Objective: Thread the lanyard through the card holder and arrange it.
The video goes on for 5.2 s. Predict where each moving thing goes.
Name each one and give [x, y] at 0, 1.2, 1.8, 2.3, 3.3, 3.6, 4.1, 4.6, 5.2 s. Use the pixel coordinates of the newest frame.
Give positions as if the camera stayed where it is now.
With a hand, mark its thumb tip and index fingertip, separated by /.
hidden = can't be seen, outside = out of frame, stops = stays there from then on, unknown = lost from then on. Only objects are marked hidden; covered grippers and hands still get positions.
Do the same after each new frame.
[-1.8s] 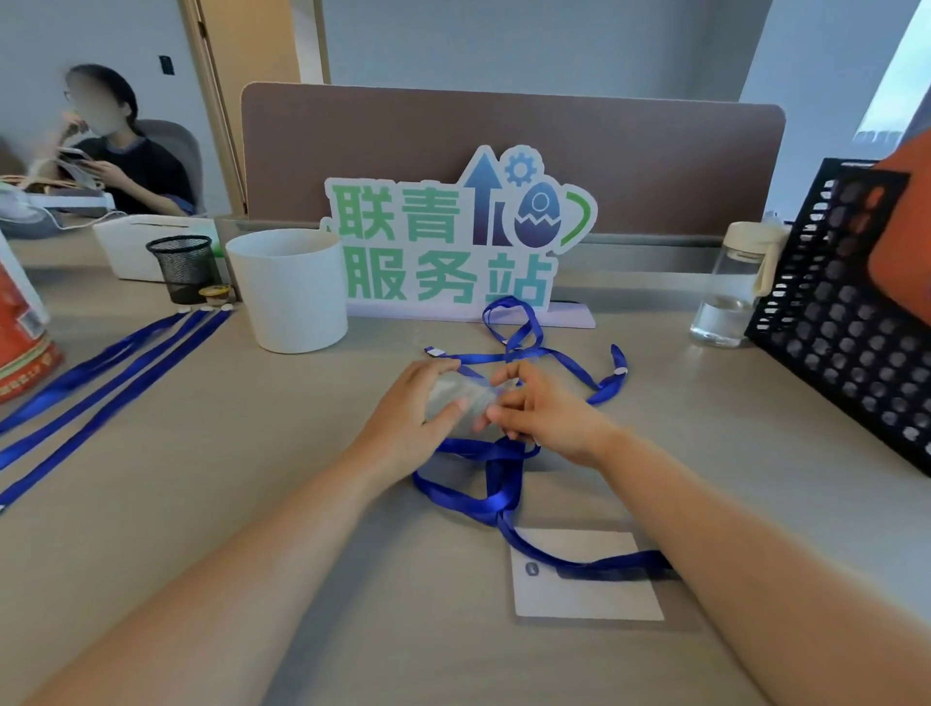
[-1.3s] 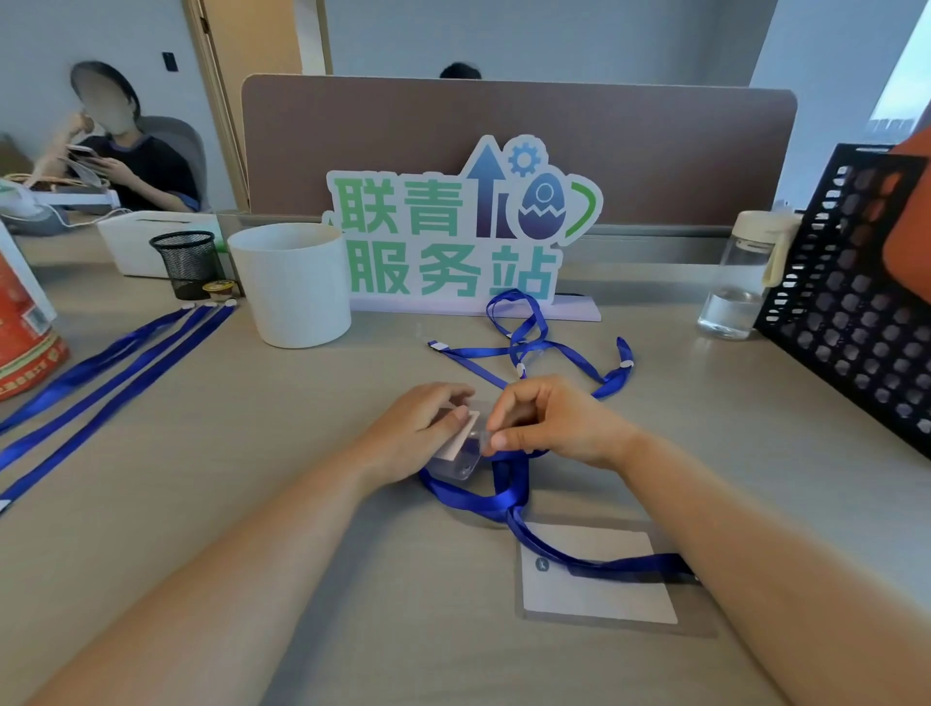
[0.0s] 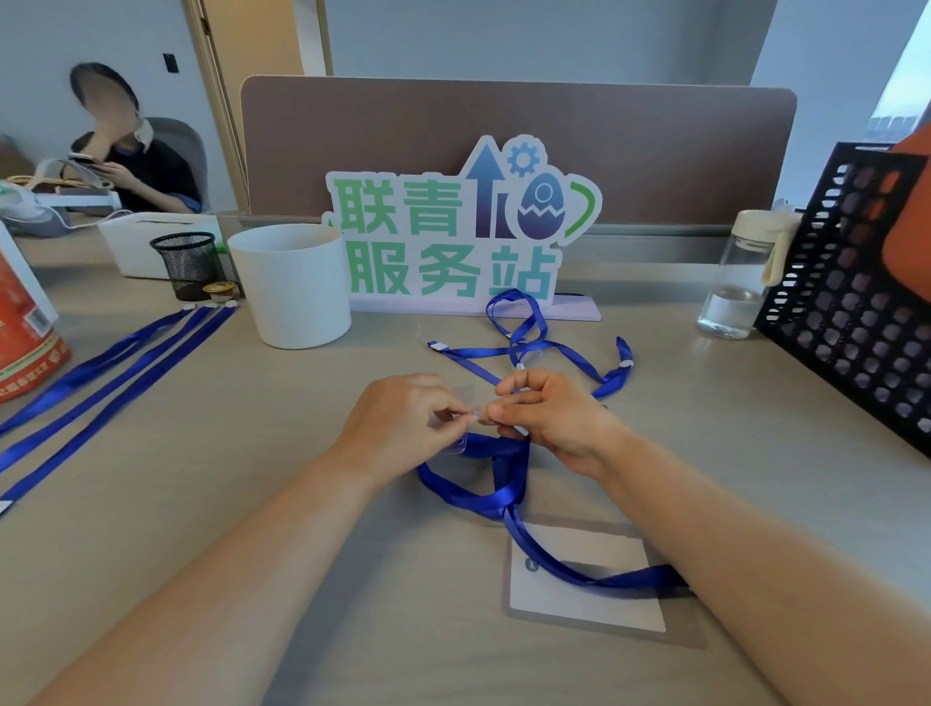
blue lanyard: [468, 489] [471, 500] [472, 503] [471, 504] [461, 511] [462, 516] [457, 454] [487, 375] [434, 367]
clear card holder with white card: [455, 432] [388, 413] [383, 422] [381, 424] [464, 400] [456, 402] [400, 454] [421, 453] [346, 405]
left hand: [479, 413]/[470, 419] [473, 412]/[454, 438] [466, 409]/[456, 430] [462, 402]/[460, 424] [459, 386]/[457, 411] [448, 384]/[466, 361] [438, 365]/[445, 391] [445, 390]/[447, 401] [420, 321]/[413, 308]
right hand: [485, 411]/[493, 393] [485, 413]/[496, 393] [486, 414]/[508, 397] [484, 410]/[511, 395] [489, 402]/[520, 382] [485, 401]/[515, 383] [539, 340]/[538, 338] [554, 317]/[545, 290] [431, 441]/[436, 397]

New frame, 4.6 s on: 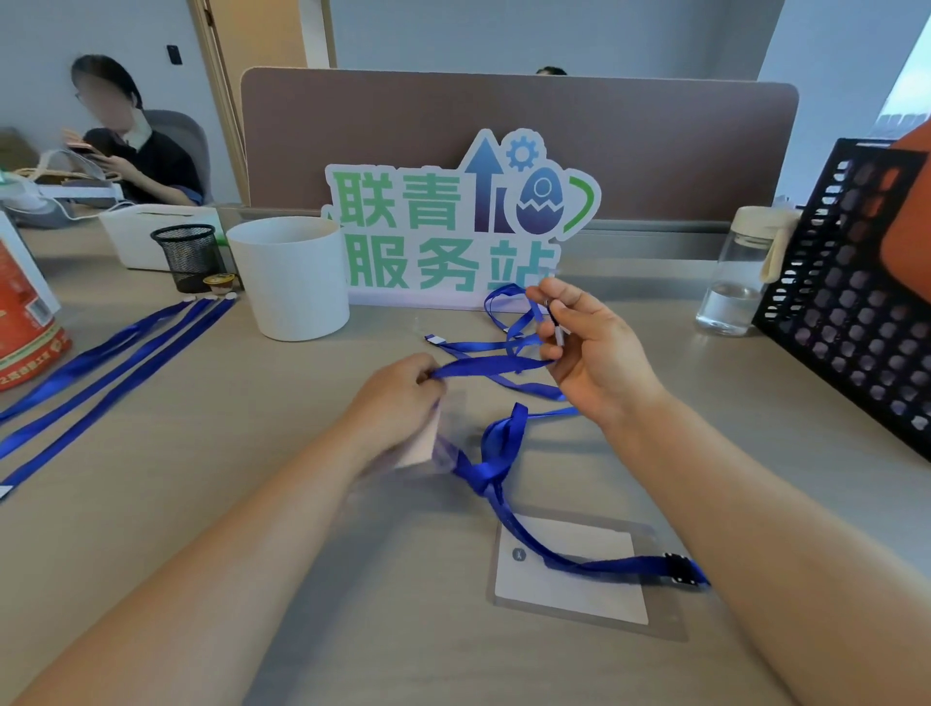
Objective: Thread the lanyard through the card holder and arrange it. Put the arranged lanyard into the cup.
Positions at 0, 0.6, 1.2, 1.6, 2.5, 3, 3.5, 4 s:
blue lanyard: [480, 368] [427, 359] [352, 338] [311, 320] [248, 186] hidden hidden hidden
clear card holder with white card: [415, 444] [338, 395] [278, 337] [225, 318] [268, 347] [268, 360] [319, 365] [428, 397]
left hand: [440, 383]/[441, 393] [412, 313]/[405, 300] [320, 261]/[321, 250] [279, 245]/[278, 239] [255, 288]/[246, 317] [257, 305]/[256, 315] [325, 321]/[321, 324] [444, 356]/[437, 362]
right hand: [548, 311]/[538, 284] [424, 432]/[429, 390] [334, 389]/[344, 349] [315, 372]/[311, 367] [276, 176]/[265, 168] [289, 222]/[276, 209] [404, 262]/[389, 261] [519, 386]/[527, 383]

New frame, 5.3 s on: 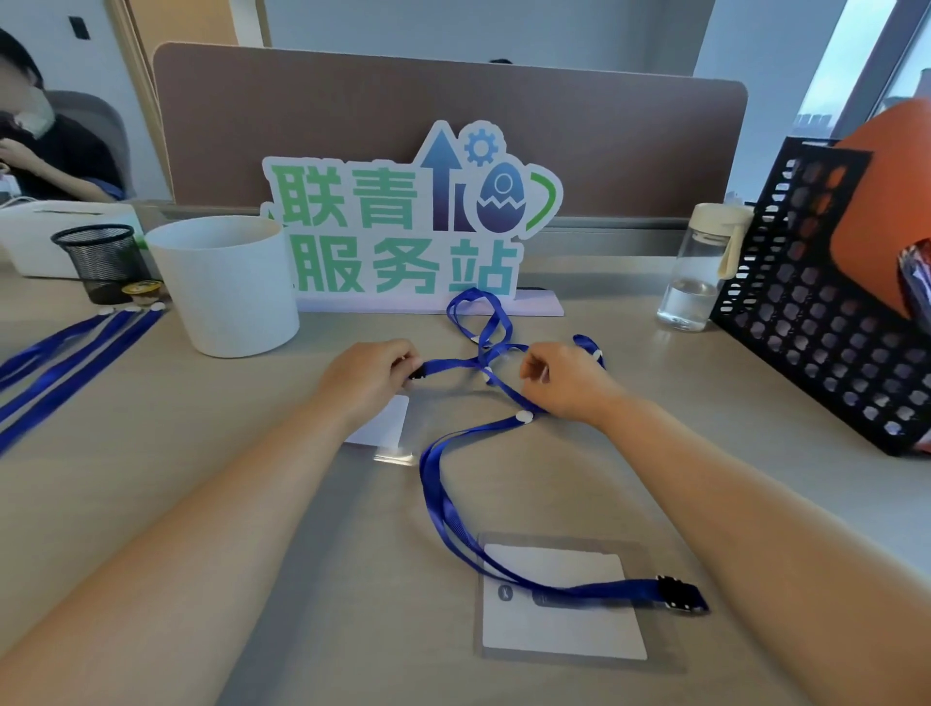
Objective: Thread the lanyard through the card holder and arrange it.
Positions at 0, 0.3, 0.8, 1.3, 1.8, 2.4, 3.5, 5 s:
clear card holder with white card: [381, 425] [388, 418] [371, 426] [380, 421] [394, 405] [400, 392] [402, 383] [408, 382]
blue lanyard with white clasps: [484, 357] [477, 352] [485, 357] [532, 360] [537, 359] [539, 365] [544, 366] [555, 370]
left hand: [413, 356]/[416, 374] [441, 351]/[431, 353] [432, 356]/[438, 366] [422, 345]/[404, 365] [424, 360]/[399, 374] [447, 401]/[405, 374] [453, 383]/[416, 375] [441, 374]/[441, 383]
right hand: [526, 381]/[524, 377] [456, 374]/[445, 349] [457, 376]/[454, 341] [463, 357]/[450, 358] [469, 354]/[466, 365] [457, 368]/[447, 373] [452, 382]/[440, 378] [451, 384]/[444, 387]

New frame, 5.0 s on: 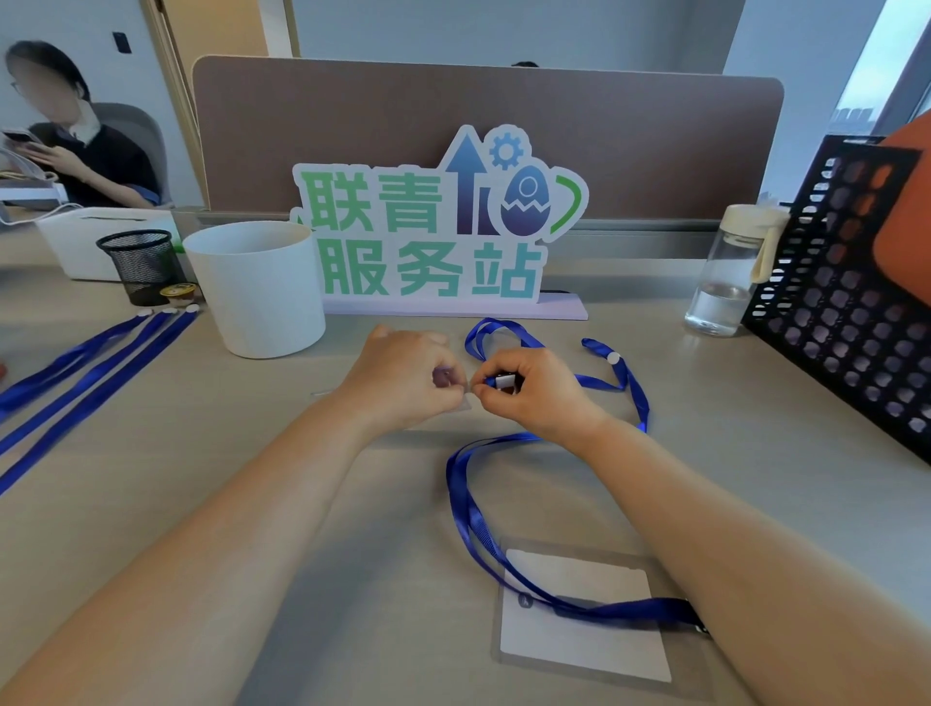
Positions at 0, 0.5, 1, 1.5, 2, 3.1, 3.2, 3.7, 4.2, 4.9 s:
clear card holder with white card: [436, 387] [389, 415] [326, 439] [399, 487] [399, 487] [386, 504] [318, 536] [124, 669] outside outside
blue lanyard with white clasps: [582, 376] [583, 374] [518, 366] [542, 377] [564, 369] [537, 416] [525, 412] [362, 417] [344, 453] [407, 423]
left hand: [465, 378]/[465, 387] [446, 380]/[437, 386] [439, 376]/[430, 384] [436, 422]/[456, 385] [538, 352]/[535, 385] [507, 356]/[483, 398] [482, 349]/[456, 393] [266, 397]/[229, 451] [283, 418]/[314, 466] [348, 418]/[341, 444]
right hand: [475, 388]/[468, 390] [478, 386]/[480, 389] [510, 345]/[530, 381] [548, 367]/[540, 366] [588, 385]/[586, 361] [507, 375]/[487, 387] [479, 393]/[465, 420] [347, 390]/[381, 438] [317, 431]/[344, 467] [426, 408]/[434, 439]

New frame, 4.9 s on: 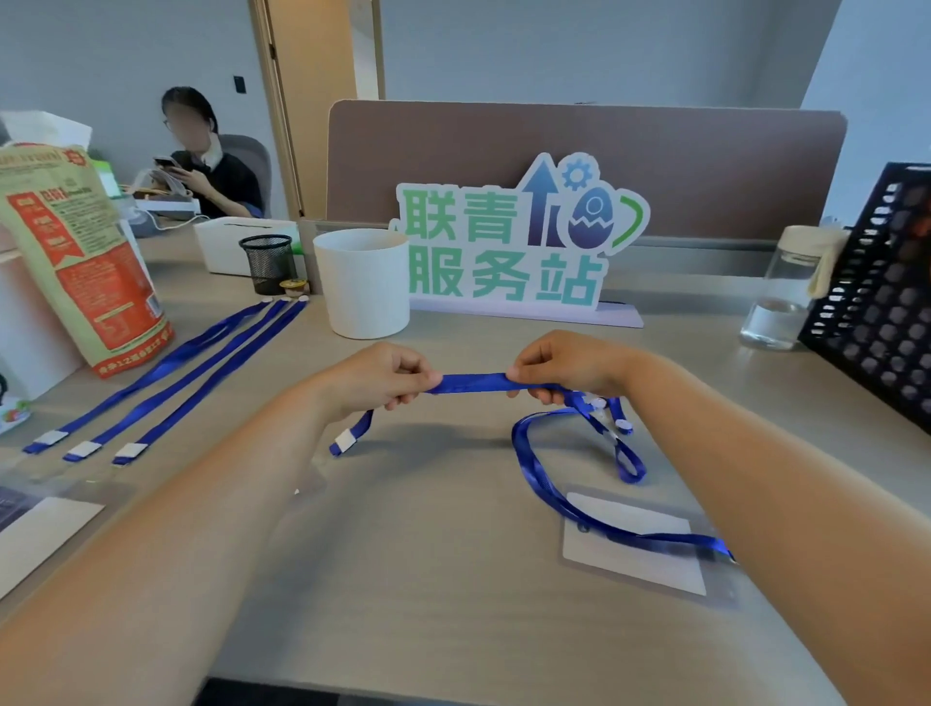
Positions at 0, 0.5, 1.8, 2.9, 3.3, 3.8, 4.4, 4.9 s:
blue lanyard with white clasps: [487, 383] [527, 387] [567, 379] [589, 393] [606, 428] [568, 400] [539, 379] [543, 387]
left hand: [441, 376]/[435, 395] [523, 361]/[532, 387] [531, 371]/[523, 378] [566, 373]/[563, 399] [647, 409]/[643, 389] [554, 422]/[553, 419] [503, 360]/[491, 388] [497, 378]/[490, 403]
right hand: [503, 372]/[509, 397] [534, 368]/[550, 395] [641, 386]/[625, 390] [677, 374]/[676, 378] [668, 376]/[691, 379] [696, 320]/[690, 320] [694, 374]/[689, 377] [690, 379]/[686, 371]

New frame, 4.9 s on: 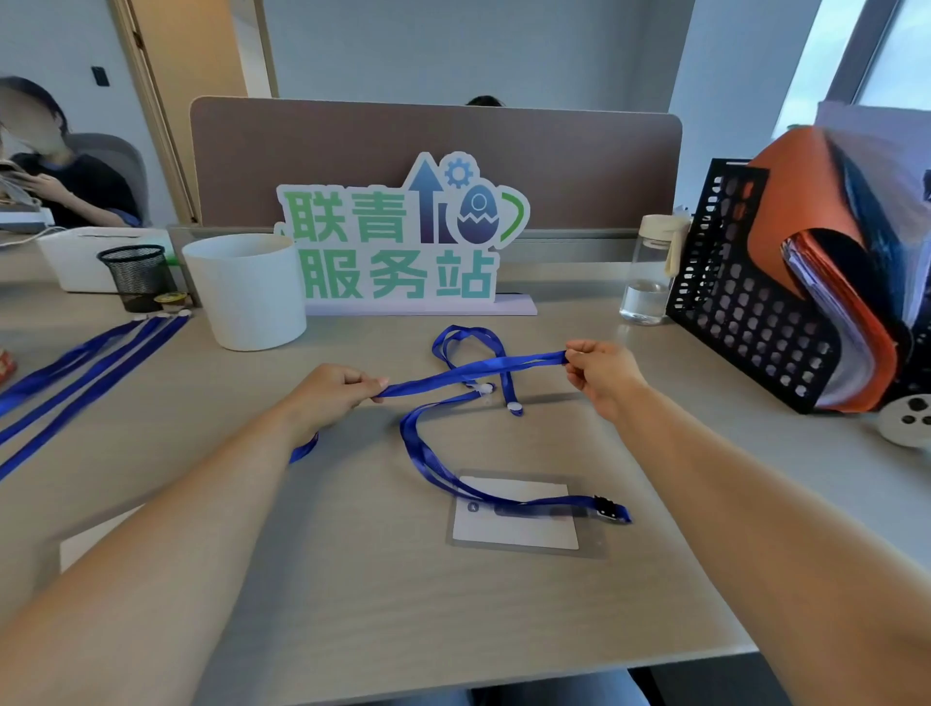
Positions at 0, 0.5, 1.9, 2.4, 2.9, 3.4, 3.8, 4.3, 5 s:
blue lanyard with white clasps: [436, 380] [412, 391] [397, 374] [450, 365] [433, 357] [429, 360] [413, 358] [394, 368] [379, 370]
left hand: [389, 376]/[384, 401] [387, 385]/[383, 400] [376, 358]/[392, 348] [445, 356]/[435, 378] [423, 347]/[414, 365] [400, 342]/[403, 358] [374, 339]/[378, 356] [351, 354]/[355, 368] [341, 359]/[344, 374]
right hand: [570, 357]/[565, 351] [495, 357]/[479, 349] [442, 386]/[435, 395] [462, 363]/[463, 363] [479, 378]/[481, 368] [466, 393]/[479, 385] [488, 389]/[468, 383] [466, 379]/[458, 365] [432, 370]/[439, 356]

